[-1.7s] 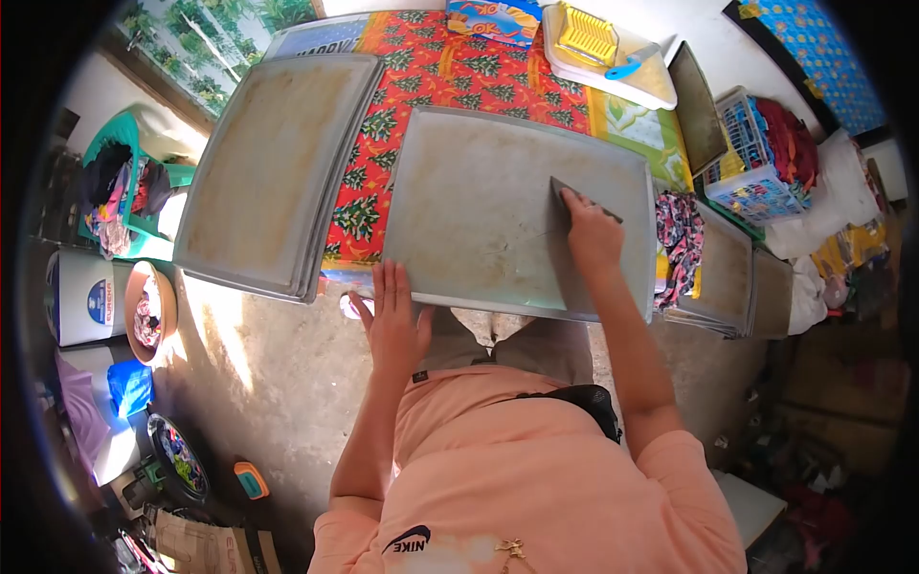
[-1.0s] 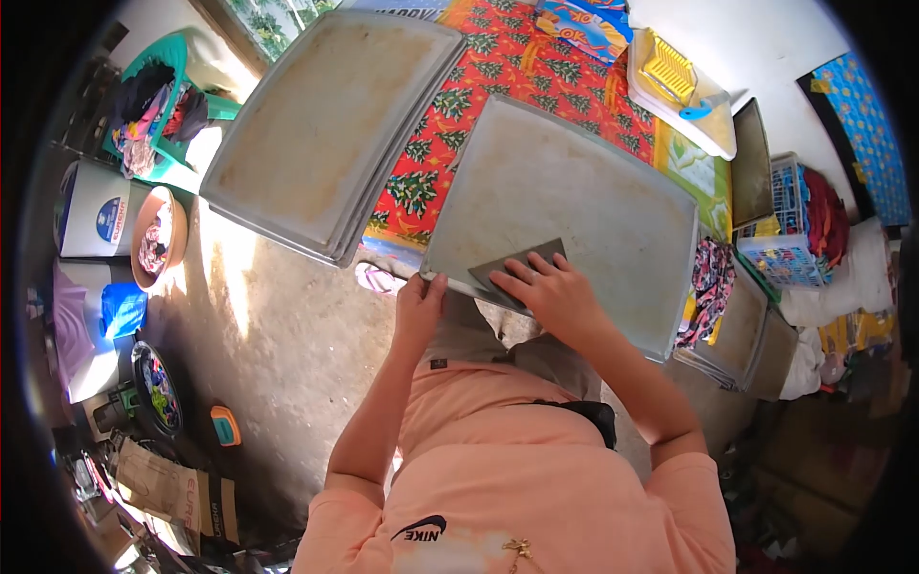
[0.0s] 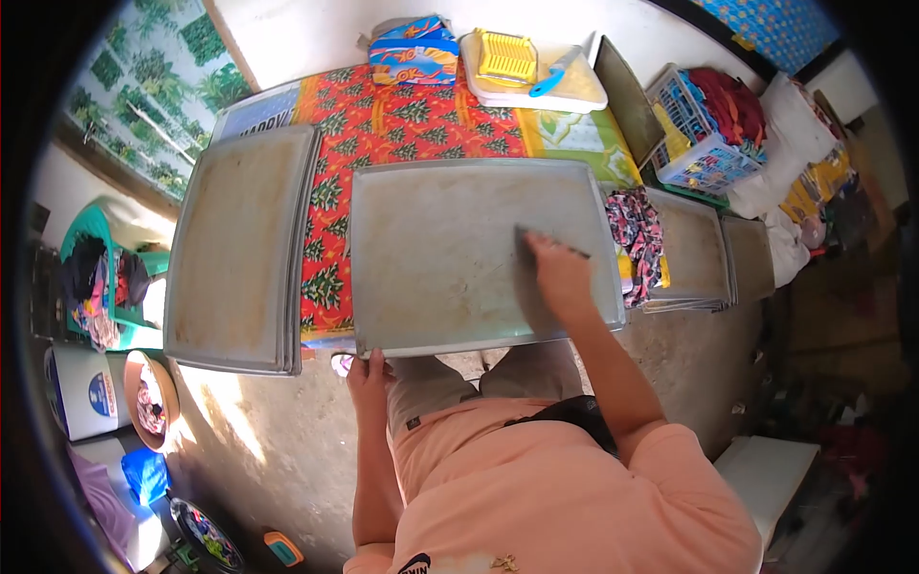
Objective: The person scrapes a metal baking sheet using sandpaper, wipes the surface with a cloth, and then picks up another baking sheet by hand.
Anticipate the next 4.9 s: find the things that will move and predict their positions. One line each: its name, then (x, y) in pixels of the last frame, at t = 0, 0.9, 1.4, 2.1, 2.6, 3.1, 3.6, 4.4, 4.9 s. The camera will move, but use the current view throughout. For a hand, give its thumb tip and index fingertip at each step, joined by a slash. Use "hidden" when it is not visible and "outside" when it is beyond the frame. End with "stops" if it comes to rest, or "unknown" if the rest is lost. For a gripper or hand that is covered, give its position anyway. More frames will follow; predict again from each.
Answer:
dark sandpaper sheet: (543, 244) (525, 200) (527, 191) (471, 208) (556, 179) (534, 207) (557, 322) (637, 217) (634, 221)
left hand: (375, 349)/(382, 358) (374, 350)/(379, 360) (374, 351)/(381, 360) (374, 349)/(382, 357) (375, 349)/(381, 357) (376, 344)/(381, 356) (343, 327)/(342, 344) (363, 269)/(330, 257) (363, 269)/(331, 256)
right hand: (546, 256)/(530, 236) (520, 204)/(510, 197) (511, 194)/(503, 186) (455, 211)/(453, 204) (561, 189)/(543, 171) (536, 227)/(516, 205) (564, 344)/(544, 323) (633, 208)/(633, 197) (634, 212)/(631, 198)

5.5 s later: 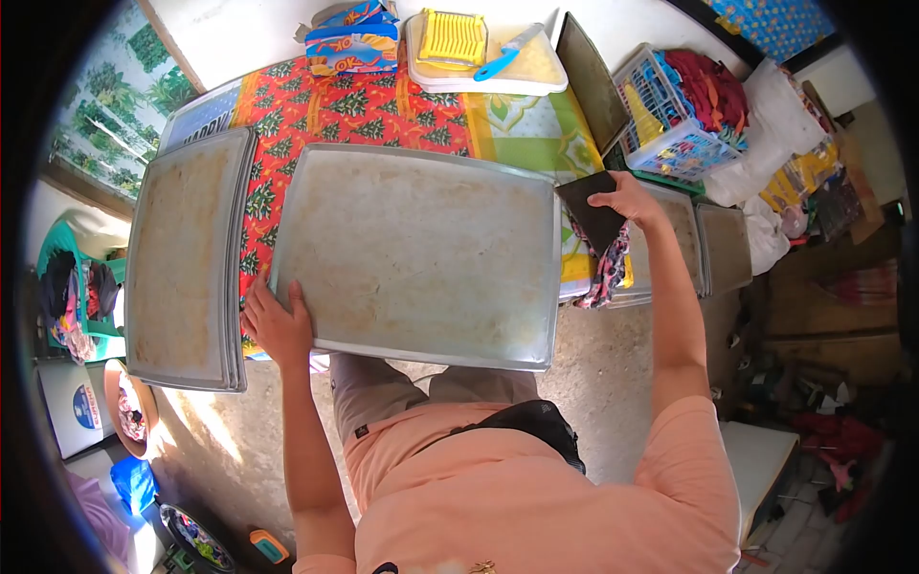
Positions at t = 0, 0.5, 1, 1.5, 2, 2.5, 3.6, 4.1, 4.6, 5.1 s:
dark sandpaper sheet: (593, 210) (585, 227) (456, 309) stops
right hand: (592, 200)/(590, 186) (583, 218)/(580, 200) (542, 218)/(553, 192) (567, 189)/(557, 174) stops

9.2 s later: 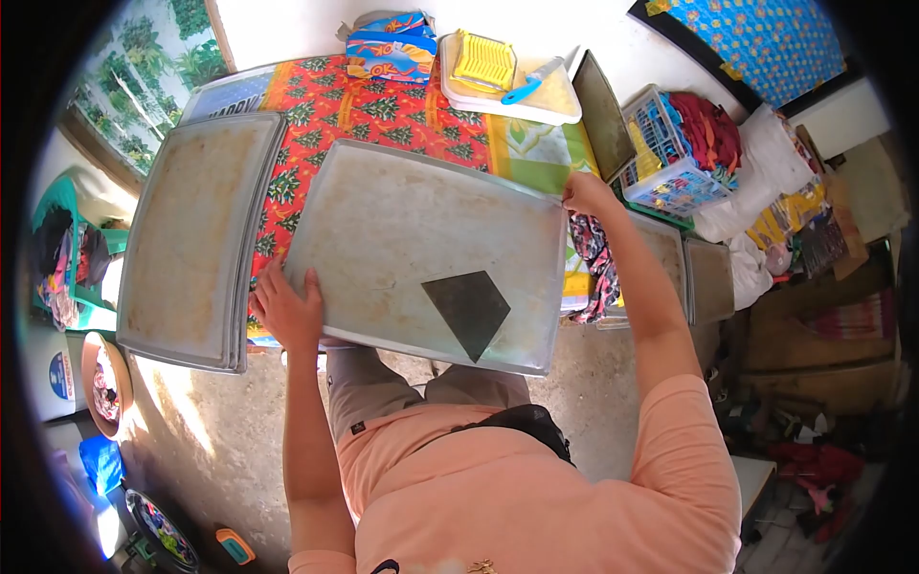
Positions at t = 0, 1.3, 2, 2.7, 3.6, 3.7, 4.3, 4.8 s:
pink and black patterned cloth: (593, 263) (593, 263) (593, 263) (593, 263) (593, 263) (593, 263) (593, 263) (592, 232)
metal baking sheet: (429, 254) (429, 253) (423, 253) (385, 252) (369, 249) (371, 249) (380, 250) (398, 255)
right hand: (568, 205)/(564, 200) (566, 209)/(565, 199) (550, 209)/(560, 192) (409, 157)/(412, 151) (351, 141)/(358, 139) (349, 142)/(356, 139) (416, 146)/(416, 145) (599, 234)/(613, 216)

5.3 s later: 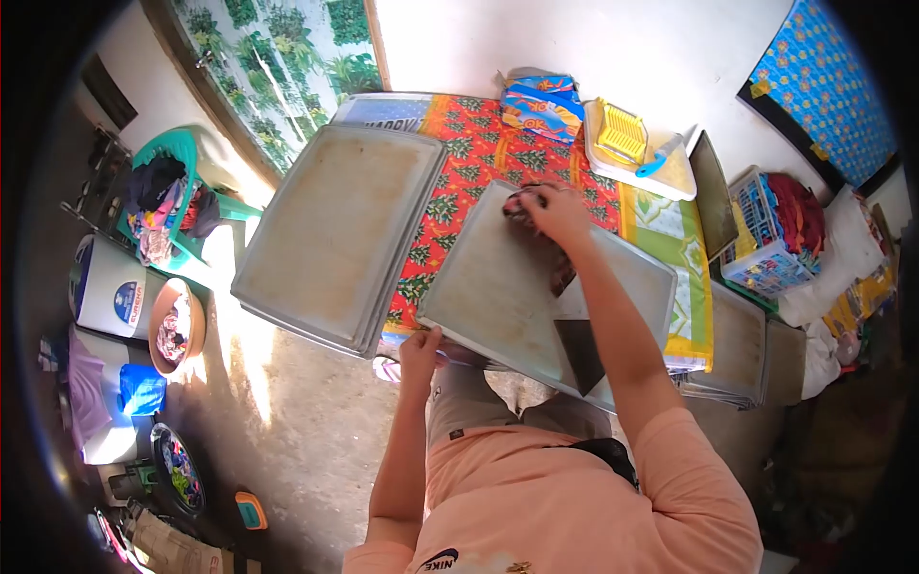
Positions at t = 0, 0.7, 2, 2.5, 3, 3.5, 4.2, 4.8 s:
pink and black patterned cloth: (537, 222) (538, 218) (600, 241) (673, 269) (673, 269) (673, 269) (656, 268) (480, 291)
left hand: (436, 326)/(441, 340) (439, 333)/(439, 342) (467, 345)/(469, 355) (465, 335)/(469, 347) (465, 336)/(466, 347) (465, 336)/(464, 345) (442, 333)/(446, 344) (439, 340)/(445, 343)
right hand: (523, 199)/(533, 188) (499, 213)/(506, 198) (559, 232)/(568, 208) (622, 246)/(627, 230) (606, 236)/(612, 237) (604, 236)/(610, 234) (640, 251)/(662, 245) (468, 327)/(461, 301)

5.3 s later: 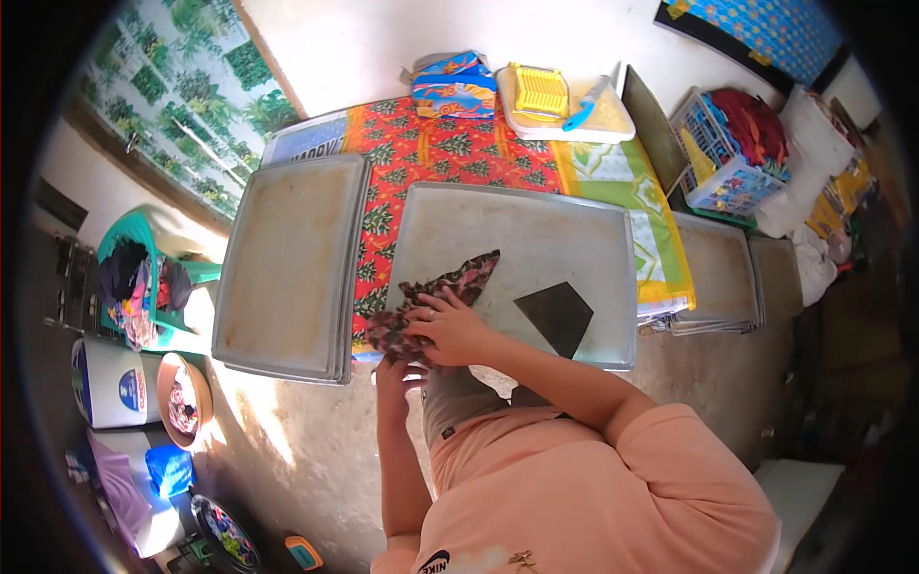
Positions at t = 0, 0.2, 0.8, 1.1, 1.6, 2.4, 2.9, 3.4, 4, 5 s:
dark sandpaper sheet: (556, 316) (556, 316) (563, 314) (557, 312) (562, 307) (532, 177) (483, 160) stops
pink and black patterned cloth: (428, 309) (452, 316) (514, 270) (509, 269) (503, 279) (515, 291) (515, 291) (608, 261) (472, 274) (687, 298)
left hand: (404, 353)/(410, 350) (390, 347)/(381, 343) (535, 288)/(524, 254) (505, 287)/(504, 268) (521, 302)/(507, 280) (513, 299)/(503, 272) (382, 346)/(367, 346) (386, 334)/(401, 351) (381, 352)/(395, 353) (384, 350)/(385, 352)
right hand: (427, 348)/(409, 331) (502, 321)/(495, 281) (565, 333)/(582, 281) (561, 331)/(582, 274) (577, 300)/(585, 282) (553, 177)/(553, 173) (494, 166)/(519, 141) (584, 259)/(594, 237) (446, 237)/(457, 214) (688, 303)/(700, 266)

